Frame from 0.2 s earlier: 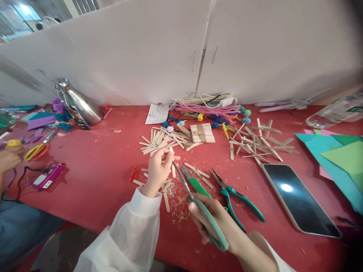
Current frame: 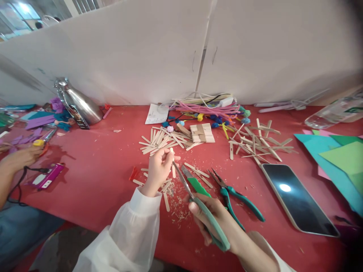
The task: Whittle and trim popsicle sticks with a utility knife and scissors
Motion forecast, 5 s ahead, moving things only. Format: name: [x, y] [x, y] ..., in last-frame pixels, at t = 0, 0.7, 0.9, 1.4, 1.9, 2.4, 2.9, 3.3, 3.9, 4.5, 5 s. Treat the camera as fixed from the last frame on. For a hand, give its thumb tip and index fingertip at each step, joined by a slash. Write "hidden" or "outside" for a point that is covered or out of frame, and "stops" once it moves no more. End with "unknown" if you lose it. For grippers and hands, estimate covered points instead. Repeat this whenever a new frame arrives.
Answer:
right hand: [188, 202]/[191, 211] [196, 199]/[191, 207] [194, 201]/[193, 210] [188, 201]/[188, 208] [187, 202]/[187, 207] [186, 201]/[187, 205] [192, 199]/[191, 209] [197, 198]/[194, 207] [192, 199]/[193, 208] [186, 202]/[194, 213] [198, 194]/[191, 204]

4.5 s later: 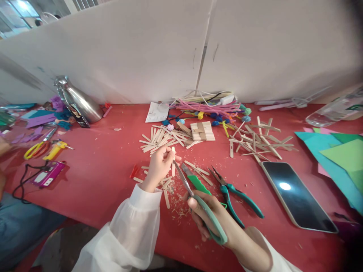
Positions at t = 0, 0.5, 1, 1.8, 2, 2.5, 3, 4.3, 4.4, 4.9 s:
green-handled scissors: [196, 198] [197, 194] [195, 196] [195, 196] [194, 196] [194, 197] [195, 197] [199, 195] [200, 194] [215, 185]
wooden popsicle stick: [173, 161] [174, 160] [173, 160] [173, 160] [173, 160] [173, 161] [175, 163] [179, 158] [181, 158] [174, 159]
left hand: [177, 150]/[174, 157] [175, 148]/[173, 155] [176, 149]/[172, 155] [177, 149]/[173, 156] [177, 149]/[173, 156] [177, 150]/[174, 157] [178, 152]/[176, 159] [180, 155]/[181, 159] [181, 154]/[182, 159] [175, 148]/[173, 152]
right hand: [186, 199]/[194, 210] [198, 190]/[191, 200] [196, 194]/[192, 205] [192, 195]/[193, 207] [191, 194]/[191, 205] [188, 197]/[192, 208] [187, 196]/[191, 208] [193, 195]/[197, 209] [197, 193]/[202, 214] [202, 187]/[203, 181]

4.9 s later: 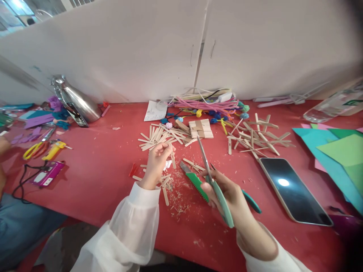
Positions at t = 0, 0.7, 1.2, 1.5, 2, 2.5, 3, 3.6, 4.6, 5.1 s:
green-handled scissors: [212, 181] [231, 173] [216, 169] [210, 174] [215, 178] [214, 176] [213, 177] [213, 178] [211, 178] [211, 181]
wooden popsicle stick: [172, 156] [206, 173] [179, 154] [175, 151] [177, 152] [179, 154] [177, 155] [176, 155] [177, 154] [181, 156]
left hand: [173, 146]/[171, 150] [201, 175]/[200, 173] [182, 159]/[177, 161] [177, 158]/[175, 158] [178, 159]/[178, 159] [180, 163]/[178, 164] [179, 164]/[176, 166] [177, 162]/[177, 163] [174, 161]/[174, 167] [176, 163]/[176, 168]
right hand: [199, 184]/[201, 178] [217, 169]/[219, 164] [210, 172]/[214, 165] [210, 175]/[210, 164] [207, 183]/[210, 167] [226, 178]/[210, 167] [223, 180]/[208, 169] [218, 178]/[208, 170] [222, 182]/[210, 169] [226, 184]/[211, 170]

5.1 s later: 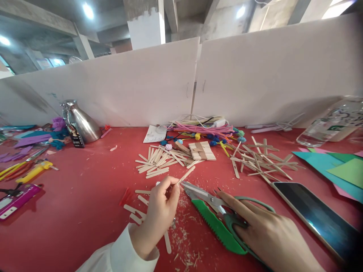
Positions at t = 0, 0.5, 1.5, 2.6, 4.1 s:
green-handled scissors: [226, 211] [224, 212] [228, 207] [229, 214] [252, 209]
wooden popsicle stick: [185, 176] [184, 177] [180, 170] [188, 177] [180, 171]
left hand: [179, 184]/[180, 192] [177, 185]/[177, 195] [177, 179]/[176, 185] [180, 186]/[182, 192] [181, 180]/[180, 184]
right hand: [246, 215]/[222, 196] [245, 221]/[221, 199] [227, 209]/[223, 198] [245, 221]/[223, 198] [248, 202]/[222, 207]

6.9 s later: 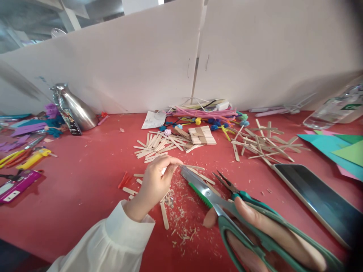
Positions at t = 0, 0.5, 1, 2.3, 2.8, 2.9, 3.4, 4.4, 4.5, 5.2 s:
green-handled scissors: hidden hidden [222, 215] [254, 180] [249, 177] [256, 179] stops
wooden popsicle stick: [177, 165] [177, 165] [178, 167] [163, 146] [188, 156] [192, 158] [196, 168] [177, 171] [177, 171] [182, 175]
green utility knife: [201, 196] [201, 196] [201, 196] [201, 196] [201, 196] [201, 196] [232, 182] [215, 199] [216, 200] [211, 202]
left hand: [176, 164]/[182, 166] [176, 165]/[182, 168] [175, 166]/[183, 169] [163, 147]/[166, 147] [186, 162]/[185, 165] [191, 166]/[190, 169] [203, 180]/[197, 180] [179, 162]/[178, 174] unknown

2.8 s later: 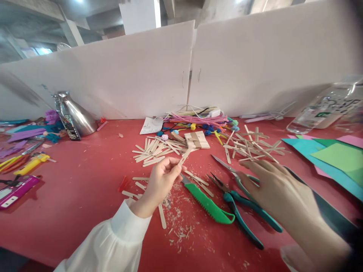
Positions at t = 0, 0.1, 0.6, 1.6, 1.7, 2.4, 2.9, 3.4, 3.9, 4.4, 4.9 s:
wooden popsicle stick: [183, 159] [187, 161] [190, 170] [173, 173] [174, 174] [178, 177] stops
green utility knife: [206, 203] [206, 203] [220, 181] [208, 197] [208, 198] [204, 201] [207, 200] [203, 202] [206, 200] [203, 201] [212, 216]
left hand: [182, 165]/[181, 167] [186, 168]/[185, 171] [196, 180]/[191, 181] [175, 165]/[175, 177] unknown
right hand: [234, 175]/[236, 173] [205, 197]/[206, 187] [220, 178]/[216, 186] [209, 200]/[200, 189] [209, 201]/[199, 190] [208, 205]/[201, 196] [209, 202]/[201, 197] [207, 206]/[202, 198] [207, 204]/[202, 205] [209, 206]/[202, 197] [202, 197]/[204, 213]

